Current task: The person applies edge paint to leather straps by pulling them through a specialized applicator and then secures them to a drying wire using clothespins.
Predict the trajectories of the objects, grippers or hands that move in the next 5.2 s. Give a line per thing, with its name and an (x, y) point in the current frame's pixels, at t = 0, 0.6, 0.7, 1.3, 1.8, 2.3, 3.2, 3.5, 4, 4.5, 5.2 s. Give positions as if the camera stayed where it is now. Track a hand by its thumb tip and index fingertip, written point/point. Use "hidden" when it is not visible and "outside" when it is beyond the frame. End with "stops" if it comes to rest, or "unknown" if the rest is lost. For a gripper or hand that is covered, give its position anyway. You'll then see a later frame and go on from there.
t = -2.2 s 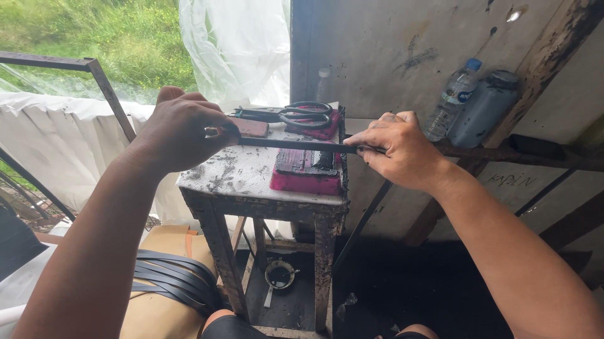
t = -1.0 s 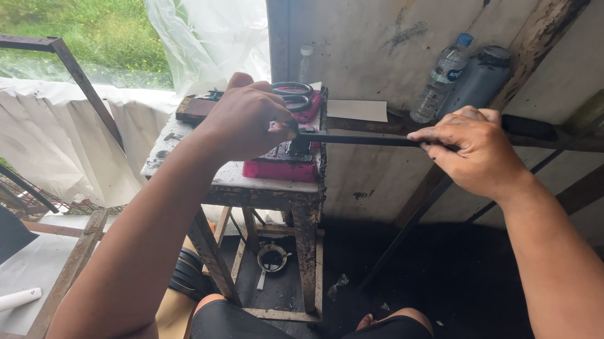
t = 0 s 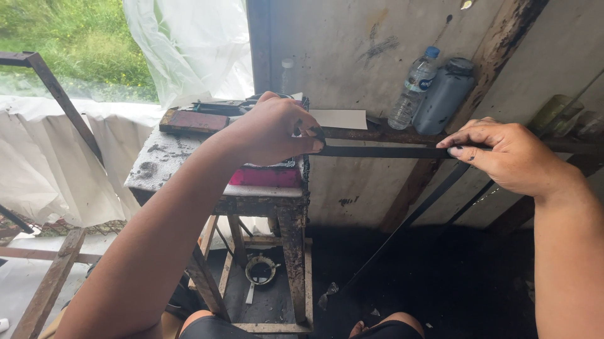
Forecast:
black leather strap: (382, 152) (363, 142) (349, 141) (277, 135) (276, 141) (335, 144) (397, 144) (415, 126) (413, 162) (585, 177) outside
left hand: (323, 147)/(313, 145) (298, 135)/(290, 137) (287, 130)/(274, 134) (214, 124)/(214, 132) (215, 133)/(212, 138) (274, 139)/(268, 145) (336, 142)/(332, 146) (349, 149)/(341, 144) (347, 147)/(341, 149) unknown
right hand: (453, 149)/(438, 147) (431, 143)/(420, 137) (416, 146)/(405, 138) (348, 140)/(335, 136) (348, 141)/(335, 139) (400, 146)/(387, 140) (473, 150)/(462, 148) (463, 154)/(459, 143) (451, 189)/(447, 182) (523, 194)/(513, 195) outside

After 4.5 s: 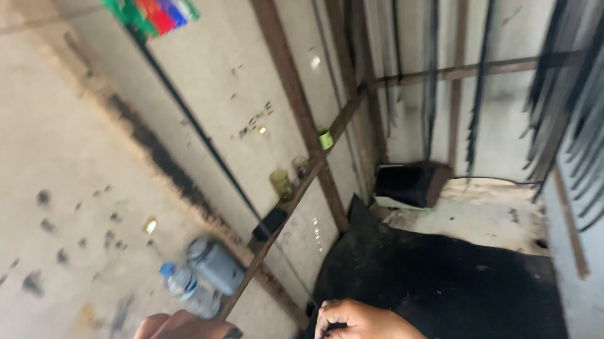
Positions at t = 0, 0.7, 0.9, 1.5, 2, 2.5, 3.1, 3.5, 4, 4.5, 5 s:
black leather strap: (327, 320) (419, 187) (459, 155) (498, 112) (554, 52) outside outside outside outside outside outside
right hand: (321, 338)/(319, 338) (427, 178)/(412, 182) (454, 146)/(438, 149) (507, 86)/(503, 84) outside outside outside outside outside outside outside

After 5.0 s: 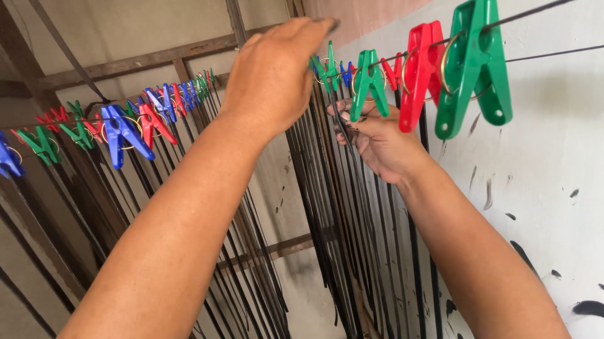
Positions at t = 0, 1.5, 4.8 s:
black leather strap: (366, 212) (352, 218) hidden
green clothespin: (327, 69) (311, 68) hidden
left hand: (291, 67)/(331, 30) (314, 59)/(310, 54) unknown
right hand: (344, 121)/(339, 108) (388, 282)/(361, 289) unknown

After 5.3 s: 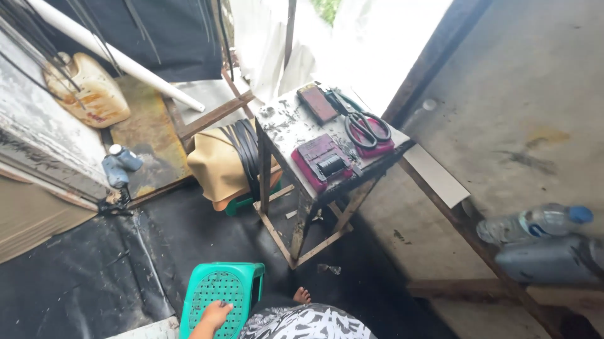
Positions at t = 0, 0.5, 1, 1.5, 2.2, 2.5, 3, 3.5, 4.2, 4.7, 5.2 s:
thin metal rod: hidden hidden hidden hidden (344, 166) (344, 166) (352, 163) (346, 156) (349, 156) (357, 143) (348, 157)
left hand: (234, 303)/(227, 306) (246, 265)/(243, 267) (250, 223)/(250, 221) (253, 213)/(251, 212) (279, 148)/(284, 139) (292, 149)/(298, 140) (310, 129)/(316, 125) (329, 135)/(331, 131) (339, 142)/(339, 140) (339, 138)/(342, 132) (323, 116)/(327, 114)

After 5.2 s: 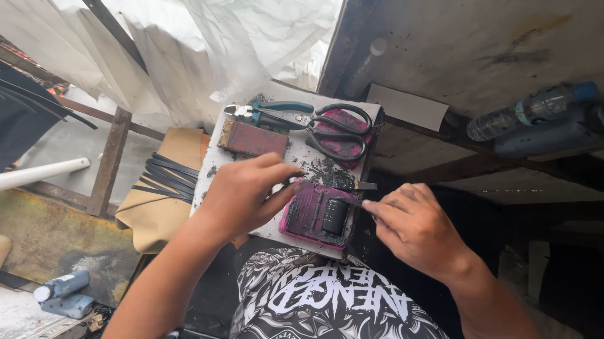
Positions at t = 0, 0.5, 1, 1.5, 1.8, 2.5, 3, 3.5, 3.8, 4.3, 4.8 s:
thin metal rod: (351, 201) (351, 222) (353, 223) (362, 229) (351, 223) (351, 225) (349, 223) (353, 227) (364, 227) stops
left hand: (299, 187)/(298, 178) (289, 215)/(293, 206) stops
right hand: (377, 214)/(366, 207) (379, 226)/(366, 223) (377, 232)/(367, 226) (379, 234)/(369, 226) (377, 235)/(365, 228) (377, 236)/(365, 229) (376, 236)/(365, 225) (377, 238)/(368, 231) (380, 236)/(369, 226) stops

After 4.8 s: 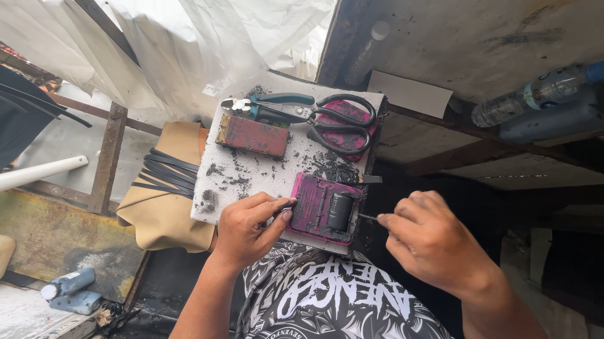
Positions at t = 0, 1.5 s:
thin metal rod: (369, 217) (384, 187)
right hand: (385, 225)/(374, 216) (405, 195)/(394, 191)

